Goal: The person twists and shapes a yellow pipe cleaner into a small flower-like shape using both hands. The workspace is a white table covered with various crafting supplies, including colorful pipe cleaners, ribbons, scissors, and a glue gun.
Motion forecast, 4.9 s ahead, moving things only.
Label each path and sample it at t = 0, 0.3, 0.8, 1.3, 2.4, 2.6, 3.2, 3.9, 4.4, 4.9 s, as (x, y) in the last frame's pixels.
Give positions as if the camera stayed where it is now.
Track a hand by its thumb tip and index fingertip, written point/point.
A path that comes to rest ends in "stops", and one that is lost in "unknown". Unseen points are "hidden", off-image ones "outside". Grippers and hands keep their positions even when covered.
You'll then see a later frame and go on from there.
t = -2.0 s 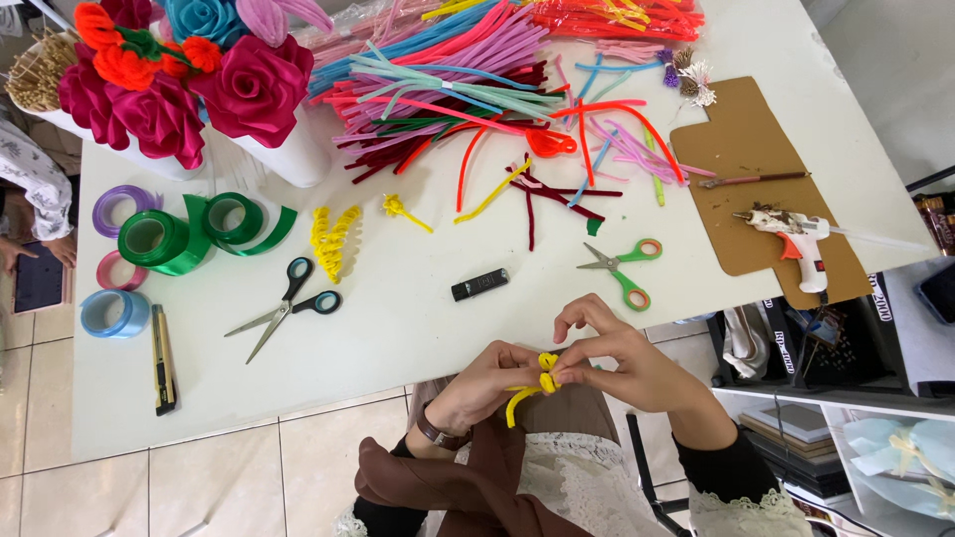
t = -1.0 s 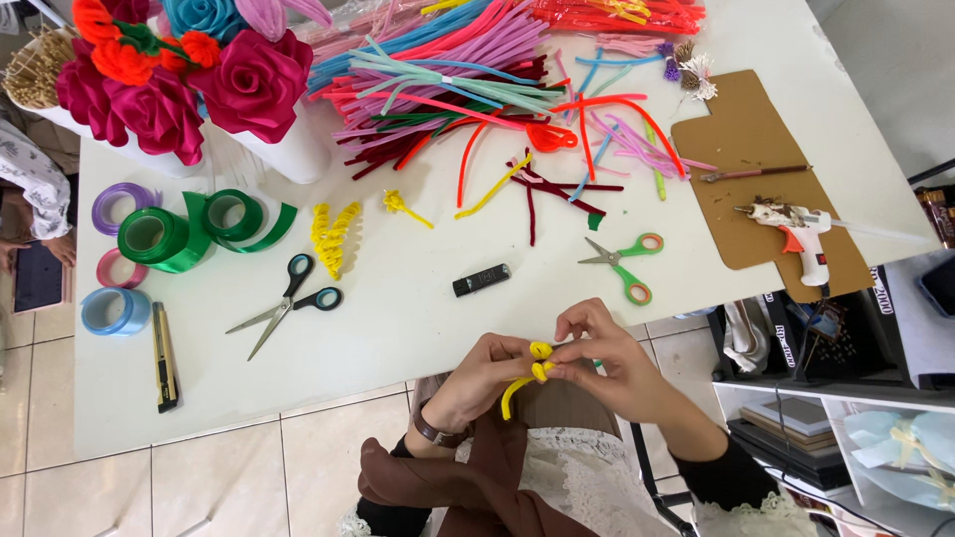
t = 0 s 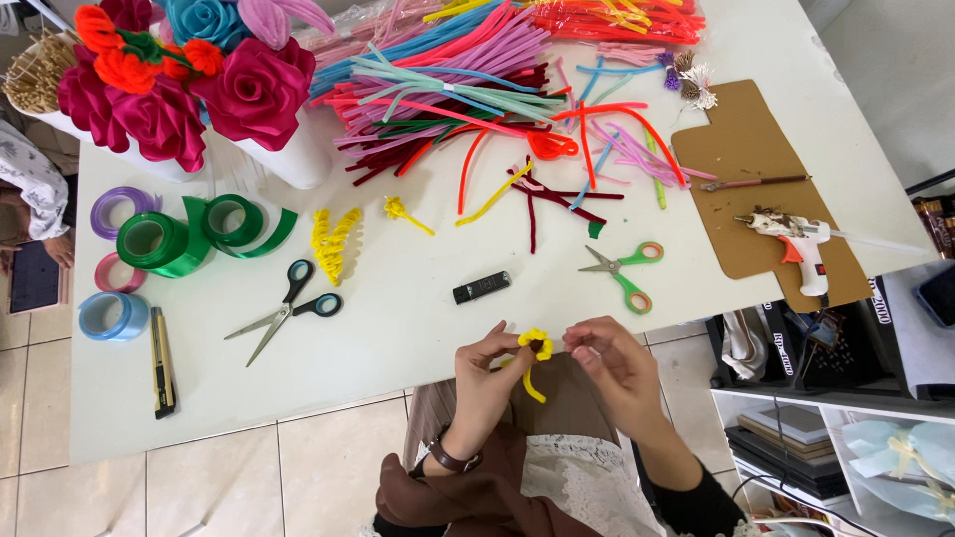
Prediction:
yellow pipe cleaner flower: (536, 346) (539, 338) (550, 347) (554, 349) (553, 356) (557, 361) (549, 356) (547, 372) (544, 374) (540, 390)
left hand: (531, 346)/(538, 348) (535, 346)/(540, 356) (551, 350)/(558, 356) (549, 356)/(555, 361) (550, 361)/(554, 358) (558, 366)/(556, 374) (551, 362)/(552, 363) (544, 374)/(550, 377) (548, 381)/(550, 390) (541, 394)/(543, 392)
right hand: (579, 352)/(570, 334) (555, 353)/(560, 345) (573, 350)/(573, 359) (570, 354)/(566, 357) (557, 368)/(565, 372) (559, 366)/(562, 366) (558, 363)/(550, 363) (578, 378)/(574, 363) (556, 381)/(556, 381) (540, 392)/(550, 398)

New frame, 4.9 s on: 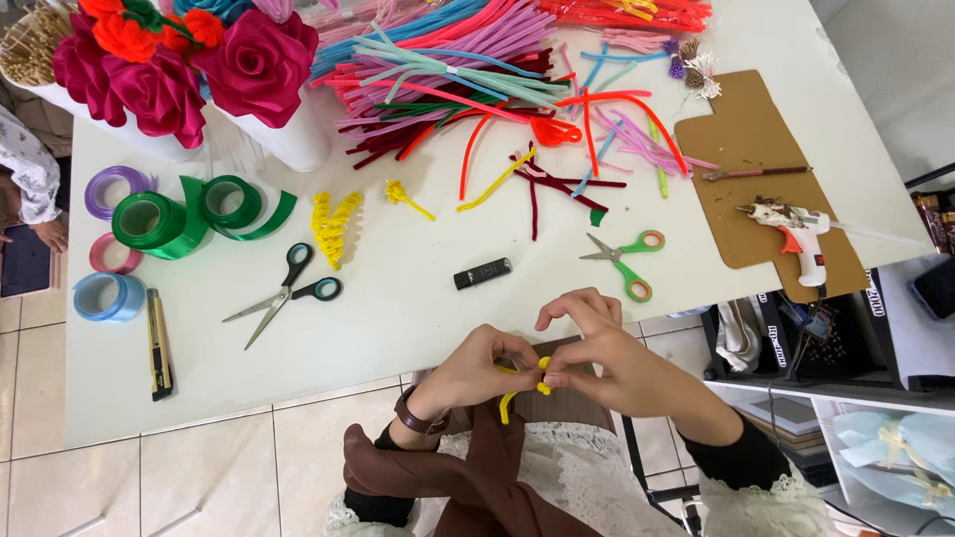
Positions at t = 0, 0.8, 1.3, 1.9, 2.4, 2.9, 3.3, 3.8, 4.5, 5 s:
yellow pipe cleaner flower: (542, 376) (536, 387) (554, 397) (524, 308) (528, 306) (527, 324) (526, 324) (534, 331) stops
left hand: (543, 380)/(545, 379) (543, 391)/(550, 393) (556, 401)/(558, 398) (523, 308)/(527, 303) (525, 313)/(516, 307) (526, 328)/(511, 335) (527, 329)/(513, 337) (530, 336)/(517, 345) stops
right hand: (543, 378)/(552, 384) (548, 395)/(545, 388) (557, 402)/(570, 401) (543, 329)/(541, 310) (528, 322)/(534, 310) (539, 324)/(534, 348) (540, 338)/(539, 343) (547, 344)/(541, 339) (540, 344)/(535, 337) (546, 350)/(547, 347)

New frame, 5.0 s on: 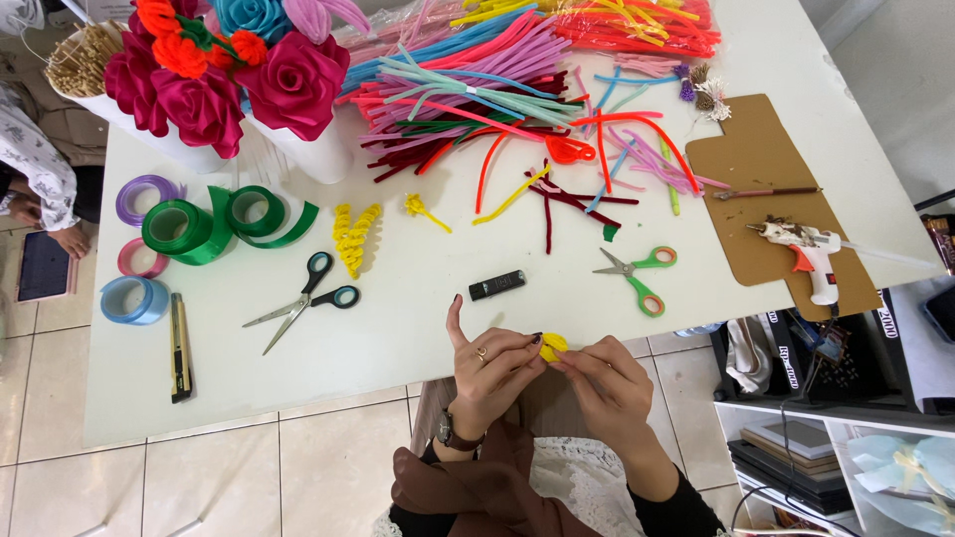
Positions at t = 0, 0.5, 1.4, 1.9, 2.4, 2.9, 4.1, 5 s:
yellow pipe cleaner flower: (551, 346) (550, 345) (545, 369) (544, 380) (545, 368) (547, 338) (550, 349) (563, 376)
left hand: (544, 347)/(534, 355) (545, 346)/(534, 357) (551, 367)/(542, 372) (541, 366)/(544, 369) (542, 358)/(544, 361) (544, 344)/(544, 333) (550, 349)/(552, 353) (565, 375)/(556, 382)
right hand: (560, 360)/(562, 356) (561, 359)/(558, 368) (563, 367)/(553, 357) (587, 379)/(581, 363) (553, 389)/(561, 363) (563, 338)/(562, 328) (551, 366)/(544, 328) (565, 389)/(551, 360)

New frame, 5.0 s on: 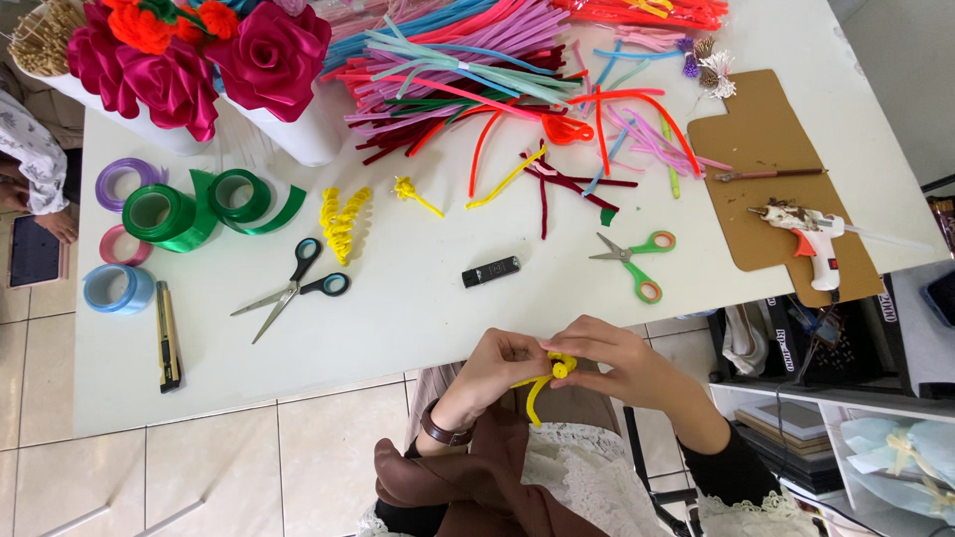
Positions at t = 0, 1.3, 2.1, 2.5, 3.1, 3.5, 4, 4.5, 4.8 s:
yellow pipe cleaner flower: (557, 367) (551, 316) (543, 316) (551, 320) (541, 316) (544, 318) (548, 314) (562, 317) (553, 316)
left hand: (559, 366)/(549, 372) (548, 332)/(552, 314) (545, 322)/(549, 314) (554, 331)/(555, 319) (547, 324)/(551, 315) (551, 325)/(552, 317) (556, 321)/(553, 311) (561, 327)/(561, 318) (556, 325)/(558, 319)
right hand: (559, 380)/(545, 352) (556, 333)/(558, 324) (563, 338)/(559, 332) (568, 340)/(573, 329) (560, 337)/(557, 329) (563, 344)/(558, 342) (566, 340)/(563, 341) (571, 325)/(574, 329) (566, 327)/(568, 325)

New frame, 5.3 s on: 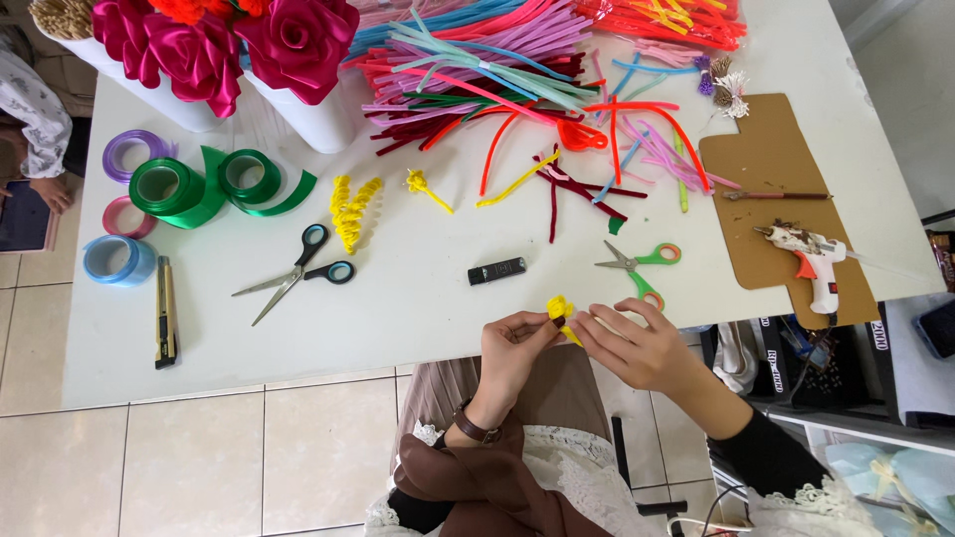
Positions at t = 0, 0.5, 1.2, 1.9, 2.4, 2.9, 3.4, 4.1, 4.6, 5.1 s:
yellow pipe cleaner flower: (561, 312) (561, 318) (571, 311) (568, 309) (556, 304) (559, 307) (534, 293) (540, 292) (540, 290) (545, 286)
left hand: (562, 322)/(562, 319) (550, 336)/(558, 317) (565, 326)/(558, 298) (556, 313)/(548, 312) (554, 306)/(546, 297) (560, 313)/(555, 300) (530, 298)/(522, 294) (531, 301)/(527, 295) (533, 302)/(530, 290) (543, 305)/(536, 291)
right hand: (584, 337)/(579, 330) (576, 320)/(575, 323) (575, 297)/(574, 300) (574, 295)/(572, 295) (564, 294)/(562, 291) (560, 291)/(560, 289) (573, 295)/(568, 301) (562, 303)/(557, 300) (548, 289)/(551, 286) (548, 283)/(553, 279)

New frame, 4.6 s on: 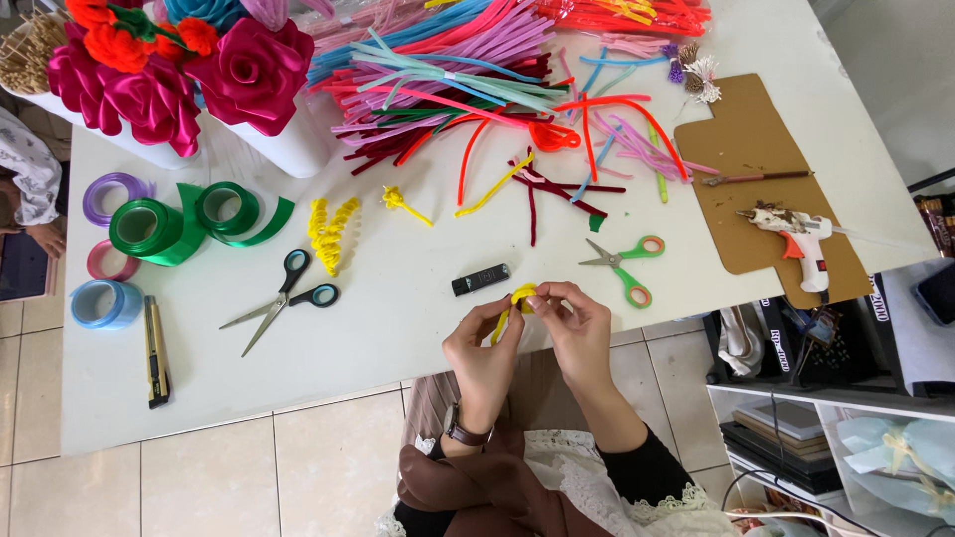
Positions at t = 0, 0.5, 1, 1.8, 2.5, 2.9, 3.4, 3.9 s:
yellow pipe cleaner flower: (522, 300) (526, 295) (529, 313) (524, 316) (524, 321) (518, 306) (515, 285) (514, 277)
left hand: (516, 313)/(511, 301) (525, 315)/(518, 301) (519, 323)/(518, 309) (526, 322)/(528, 304) (521, 325)/(525, 307) (515, 305)/(521, 293) (511, 286)/(499, 276) (504, 279)/(495, 279)
right hand: (530, 298)/(532, 295) (529, 292)/(533, 288) (557, 307)/(540, 303) (538, 310)/(548, 313) (538, 308)/(545, 311) (538, 288)/(541, 297) (534, 273)/(543, 277) (526, 279)/(539, 272)

